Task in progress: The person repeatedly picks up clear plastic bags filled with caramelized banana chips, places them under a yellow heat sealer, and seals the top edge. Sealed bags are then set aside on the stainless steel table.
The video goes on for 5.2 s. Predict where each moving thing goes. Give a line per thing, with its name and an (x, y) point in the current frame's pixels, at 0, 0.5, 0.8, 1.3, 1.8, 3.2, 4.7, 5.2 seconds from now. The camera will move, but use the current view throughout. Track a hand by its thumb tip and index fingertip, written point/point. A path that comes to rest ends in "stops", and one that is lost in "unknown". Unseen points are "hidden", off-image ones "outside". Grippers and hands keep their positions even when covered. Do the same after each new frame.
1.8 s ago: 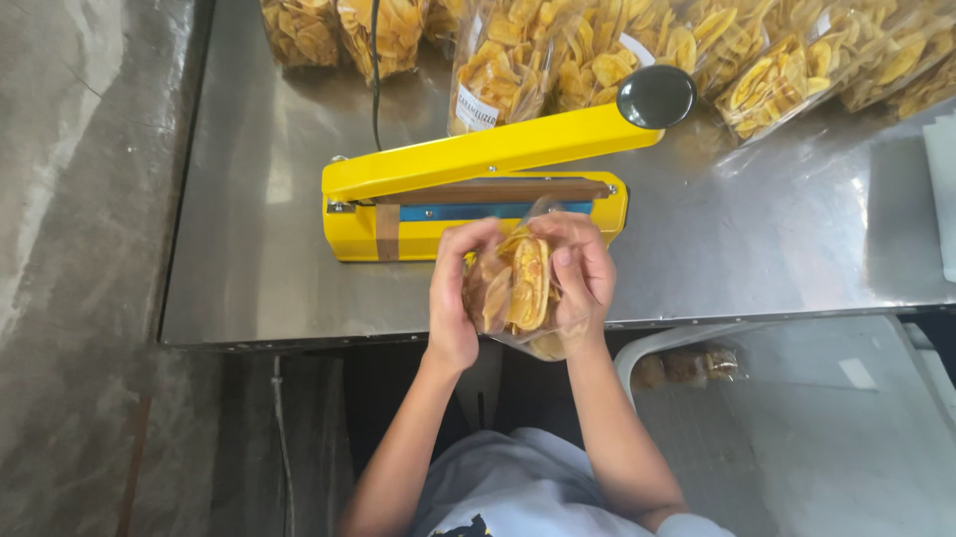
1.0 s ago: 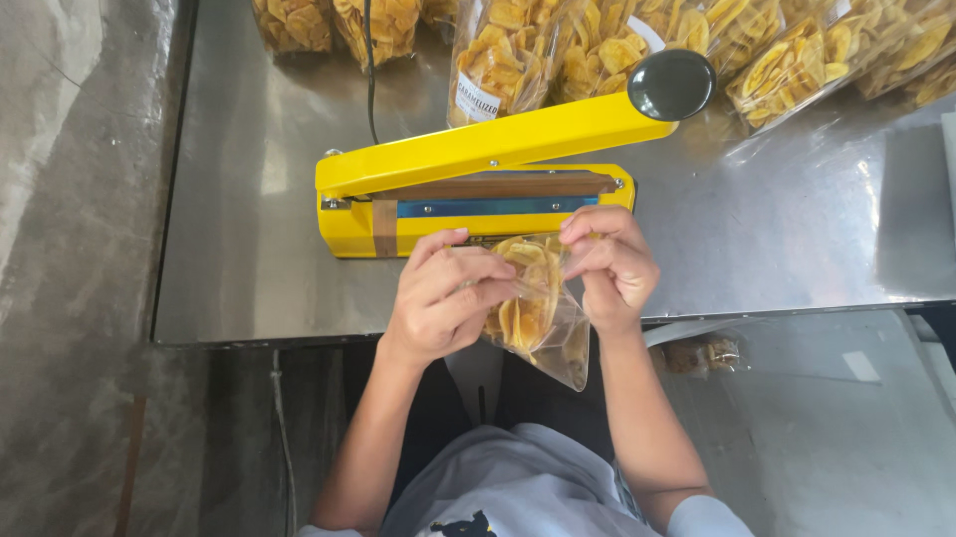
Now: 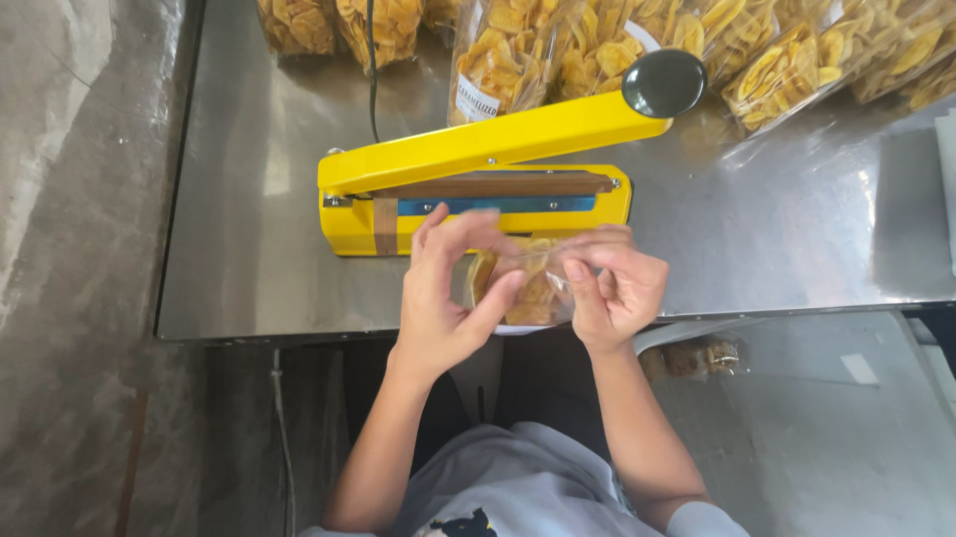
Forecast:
yellow heat sealer with lever: (484, 167) (484, 167) (484, 167) (484, 167) (484, 167) (479, 166) (476, 184) (470, 190)
clear bag of banana chips: (521, 283) (521, 289) (518, 296) (518, 285) (512, 282) (531, 266) (495, 284) (489, 285)
left hand: (513, 272)/(499, 239) (520, 270)/(513, 256) (514, 275)/(510, 266) (508, 278)/(485, 268) (506, 292)/(503, 269) (463, 253)/(532, 248) (436, 248)/(520, 237) (434, 249)/(514, 237)
right hand: (566, 256)/(581, 248) (542, 271)/(552, 260) (557, 270)/(563, 259) (546, 271)/(554, 255) (539, 286)/(550, 268) (565, 79)/(535, 78) (548, 143)/(538, 140) (551, 141)/(540, 140)

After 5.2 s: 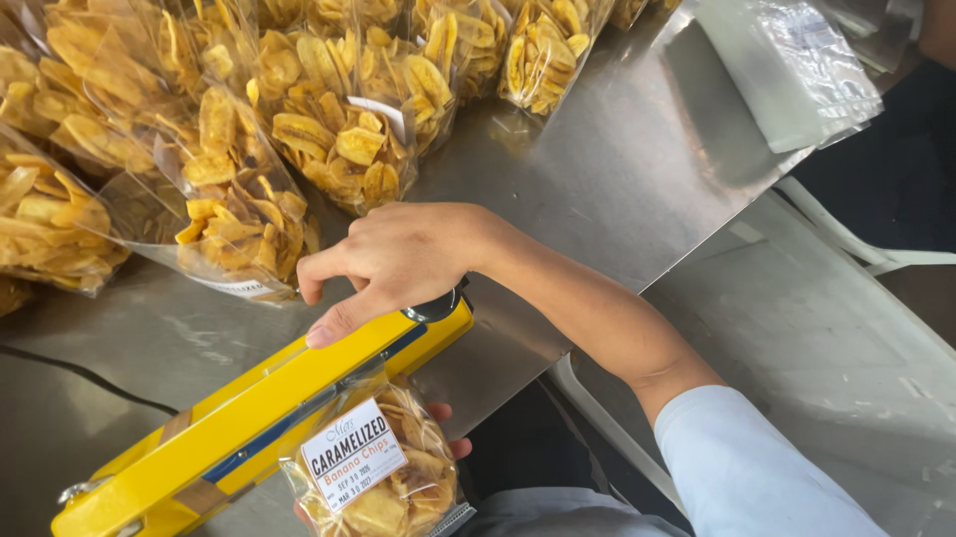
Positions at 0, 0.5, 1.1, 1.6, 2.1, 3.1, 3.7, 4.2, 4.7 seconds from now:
yellow heat sealer with lever: (276, 418) (252, 414) (200, 431) outside stops
clear bag of banana chips: (373, 462) (381, 462) (396, 461) (410, 412) (394, 437) (396, 436) (385, 524) outside outside
clear bag of banana chips: (242, 221) (242, 221) (242, 221) (242, 221) (242, 221) (242, 221) (242, 221) (340, 146) (509, 388)
left hand: (285, 481)/(374, 379) (285, 480)/(378, 384) (293, 499)/(410, 395) (333, 451)/(402, 385) (330, 450)/(402, 383) (328, 453)/(400, 382) outside/(311, 479) outside outside/(294, 495)
right hand: (320, 345)/(325, 304) (317, 338)/(322, 298) (326, 337)/(335, 301) (212, 259)/(220, 268) (312, 184)/(297, 187) (323, 382)/(289, 345) (351, 282)/(338, 259) (410, 82)/(412, 86) (573, 378)/(568, 366)

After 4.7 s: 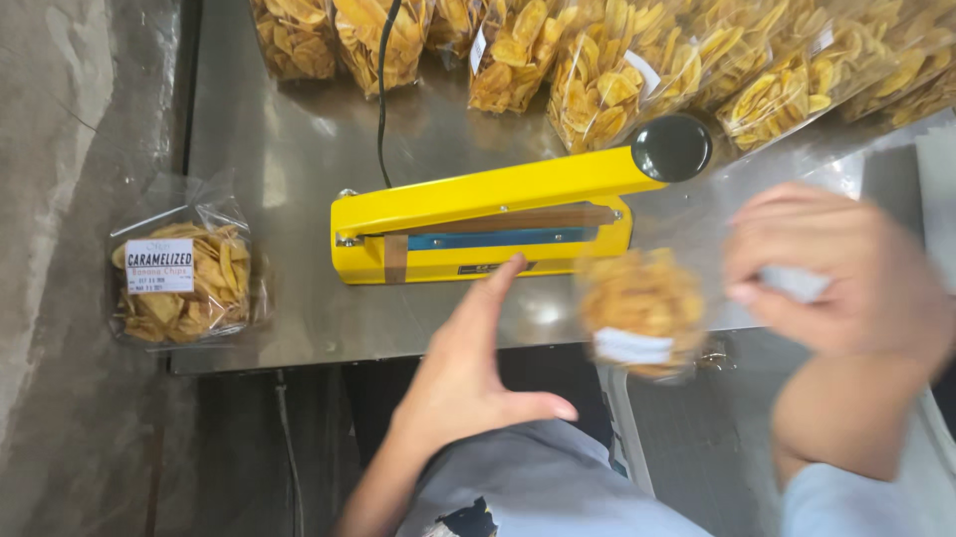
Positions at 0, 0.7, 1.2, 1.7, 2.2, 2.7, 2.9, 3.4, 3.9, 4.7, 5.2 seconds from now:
yellow heat sealer with lever: (493, 213) (493, 213) (493, 213) (493, 213) (493, 213) (493, 213) (493, 213) (493, 213) (462, 171) (475, 168) (478, 168)
clear bag of banana chips: (642, 310) (491, 274) (498, 288) (503, 287) (506, 286) (532, 298) (538, 331) (527, 259) (528, 257) (532, 283) (528, 286)
left hand: (556, 400)/(503, 266) (458, 303)/(444, 228) (460, 267)/(457, 261) (482, 301)/(482, 274) (497, 285)/(469, 243) (518, 313)/(516, 298) (498, 355)/(504, 287) (461, 262)/(511, 249) (460, 257)/(512, 248) (471, 272)/(513, 260) (471, 273)/(512, 263)
right hand: (747, 293)/(749, 281) (530, 266)/(525, 223) (530, 245)/(553, 234) (540, 296)/(530, 269) (546, 263)/(560, 247) (545, 309)/(558, 281) (572, 327)/(588, 320) (496, 190)/(504, 156) (546, 110)/(530, 105) (543, 140)/(535, 133) (544, 138)/(532, 129)

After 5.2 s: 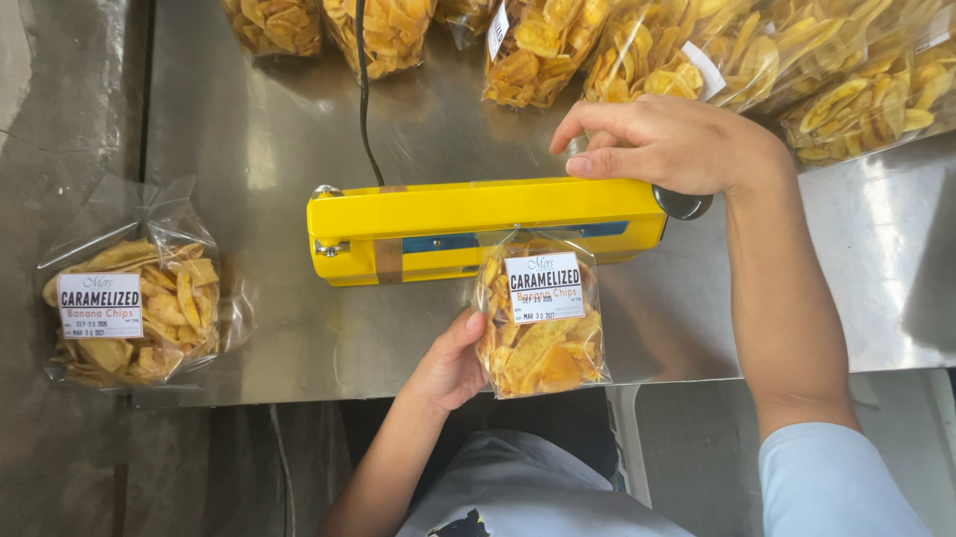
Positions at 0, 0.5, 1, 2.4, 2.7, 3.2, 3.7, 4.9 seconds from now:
clear bag of banana chips: (539, 312) (540, 315) (539, 319) (548, 299) (548, 298) (547, 305) (798, 257) (910, 199)
clear bag of banana chips: (856, 112) (856, 112) (856, 112) (856, 112) (856, 112) (856, 112) (856, 112) (537, 330)
left hand: (475, 313)/(524, 294) (474, 313)/(525, 295) (474, 316)/(526, 297) (484, 296)/(528, 282) (483, 295)/(529, 278) (490, 311)/(530, 282) (597, 382)/(597, 322) (527, 421)/(499, 308)
right hand: (575, 168)/(559, 147) (576, 166)/(559, 144) (577, 169)/(563, 147) (491, 223)/(473, 184) (468, 212)/(452, 185) (557, 212)/(554, 182) (937, 149)/outside (637, 308)/(608, 268)

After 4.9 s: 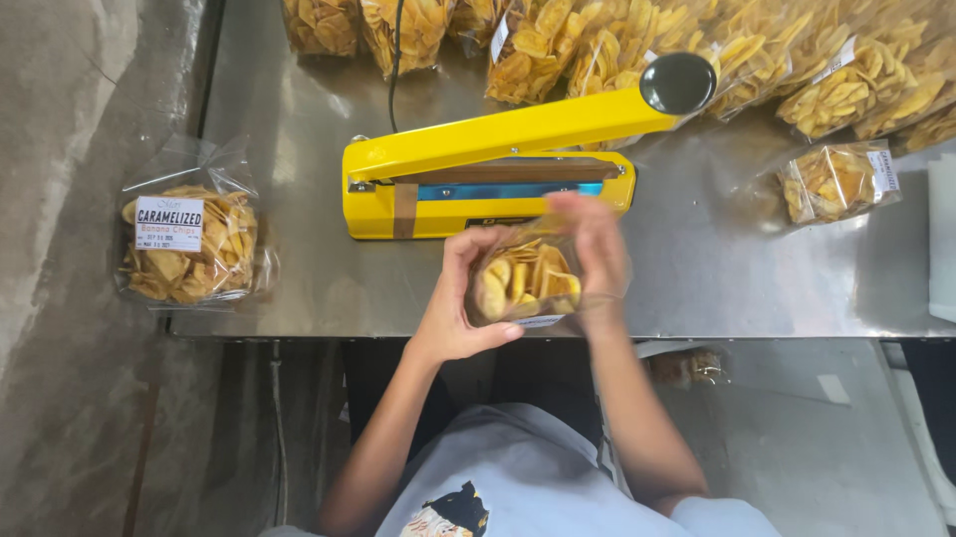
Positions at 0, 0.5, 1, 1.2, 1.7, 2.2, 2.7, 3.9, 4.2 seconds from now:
clear bag of banana chips: (527, 277) (536, 309) (526, 288) (517, 277) (519, 284) (534, 294) (545, 284) (539, 272) (539, 275)
left hand: (517, 323)/(496, 235) (501, 286)/(498, 279) (491, 277)/(506, 263) (506, 285)/(504, 264) (510, 265)/(491, 226) (525, 302)/(523, 289) (478, 271)/(537, 267) (471, 254)/(528, 251) (472, 260)/(528, 257)
right hand: (607, 235)/(585, 213) (589, 279)/(591, 274) (570, 276)/(559, 263) (564, 271)/(559, 267) (557, 258)/(582, 234) (540, 308)/(562, 282) (522, 215)/(542, 203) (575, 132)/(580, 136) (575, 131)/(584, 137)

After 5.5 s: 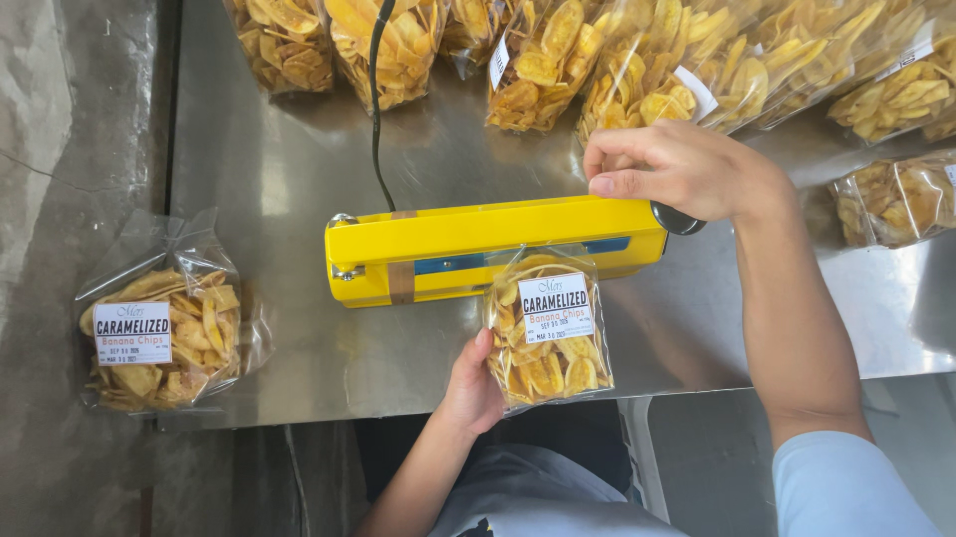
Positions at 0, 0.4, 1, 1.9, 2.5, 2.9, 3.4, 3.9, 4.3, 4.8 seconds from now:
clear bag of banana chips: (548, 328) (545, 329) (548, 313) (552, 315) (550, 317) (549, 315) (542, 316) (542, 326) (543, 336) (504, 388)
left hand: (481, 332)/(538, 312) (479, 333)/(538, 312) (485, 318)/(535, 298) (490, 314)/(539, 294) (487, 312)/(539, 291) (489, 315)/(536, 292) (470, 311)/(526, 288) (506, 379)/(486, 295) (527, 391)/(490, 296) (484, 448)/(447, 327)
right hand: (595, 188)/(601, 187) (595, 190)/(602, 189) (683, 87)/(599, 133) (519, 239)/(508, 209) (491, 241)/(491, 211) (569, 229)/(556, 189) (695, 180)/(690, 166) (661, 225)/(657, 219) (664, 238)/(661, 218) (665, 231)/(661, 226)

